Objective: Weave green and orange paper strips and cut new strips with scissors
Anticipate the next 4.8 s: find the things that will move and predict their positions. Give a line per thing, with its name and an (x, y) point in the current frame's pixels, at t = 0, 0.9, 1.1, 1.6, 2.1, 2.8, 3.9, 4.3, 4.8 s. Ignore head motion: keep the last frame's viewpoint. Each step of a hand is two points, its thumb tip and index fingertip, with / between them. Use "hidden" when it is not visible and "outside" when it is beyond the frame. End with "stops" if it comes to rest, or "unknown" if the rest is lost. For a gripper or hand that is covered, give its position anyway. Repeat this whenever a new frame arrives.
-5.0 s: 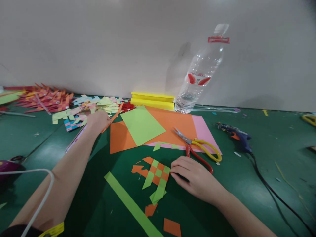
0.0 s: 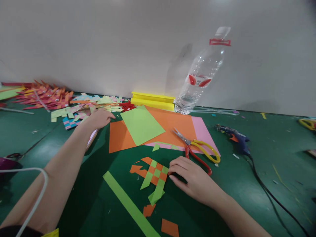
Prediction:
tiny googly eye sticker: hidden hidden hidden (161, 172) (159, 161) (160, 167) stops
left hand: (108, 119)/(115, 120) (129, 121)/(130, 122) (145, 142)/(144, 143) (160, 171)/(160, 173) (156, 162)/(158, 162) (158, 169)/(157, 172) (157, 169)/(157, 173) stops
right hand: (173, 175)/(170, 176) (173, 176)/(170, 177) (174, 176)/(171, 177) (166, 180)/(164, 176) (164, 165)/(159, 163) (163, 170)/(160, 170) (162, 171)/(157, 169) stops

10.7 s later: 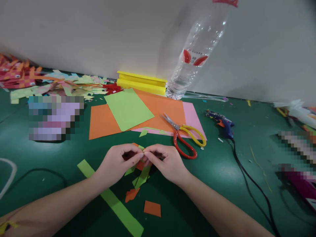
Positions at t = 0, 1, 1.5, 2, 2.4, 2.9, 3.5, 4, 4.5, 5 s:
tiny googly eye sticker: (143, 152) (144, 152) (143, 153) (143, 152) (142, 152) (143, 153) (144, 157) (142, 161) stops
left hand: (142, 155)/(143, 161) (141, 155)/(143, 160) (141, 156)/(142, 161) (141, 156)/(142, 161) (141, 155)/(142, 159) (143, 156)/(140, 157) (144, 158)/(143, 155) (143, 164)/(143, 160) (143, 166)/(144, 162) (143, 166)/(143, 164)
right hand: (146, 155)/(142, 156) (146, 154)/(141, 156) (145, 154)/(141, 157) (146, 154)/(141, 157) (145, 154)/(140, 156) (145, 154)/(143, 156) (146, 160)/(142, 160) (145, 165)/(143, 165) (144, 168)/(144, 168) (143, 168)/(144, 169)

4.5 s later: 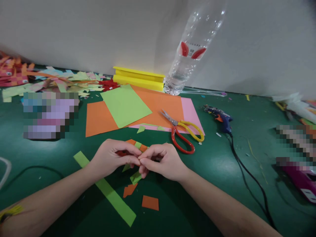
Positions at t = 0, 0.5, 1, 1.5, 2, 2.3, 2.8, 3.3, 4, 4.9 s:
tiny googly eye sticker: (138, 158) (139, 158) (139, 157) (139, 157) (139, 156) (139, 156) (140, 155) (140, 151) (140, 152) (141, 158)
left hand: (140, 161)/(141, 158) (141, 162)/(140, 160) (141, 160)/(140, 159) (141, 160)/(140, 159) (142, 158)/(140, 158) (141, 159)/(139, 158) (140, 157)/(138, 158) (138, 151)/(138, 152) (137, 153)/(138, 154) (142, 160)/(140, 161)
right hand: (141, 163)/(141, 163) (140, 164)/(141, 164) (141, 161)/(141, 161) (141, 161)/(142, 162) (143, 159)/(141, 161) (142, 159)/(141, 161) (142, 157)/(142, 160) (144, 153)/(137, 152) (146, 154)/(137, 151) (143, 162)/(143, 161)

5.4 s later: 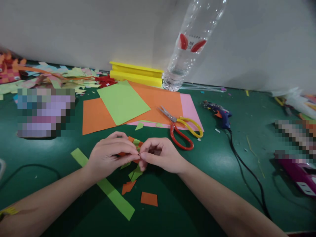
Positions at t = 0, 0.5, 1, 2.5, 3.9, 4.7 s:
tiny googly eye sticker: (139, 154) (140, 156) (140, 161) (140, 157) stops
left hand: (140, 156)/(138, 158) (140, 157)/(140, 160) (140, 162)/(142, 165) (138, 158)/(139, 159) (139, 158)/(139, 160) (139, 156)/(141, 157)
right hand: (141, 156)/(141, 157) (141, 159)/(142, 159) (141, 165)/(143, 164) (142, 161)/(143, 160) (141, 161)/(143, 161) (142, 159)/(143, 146)

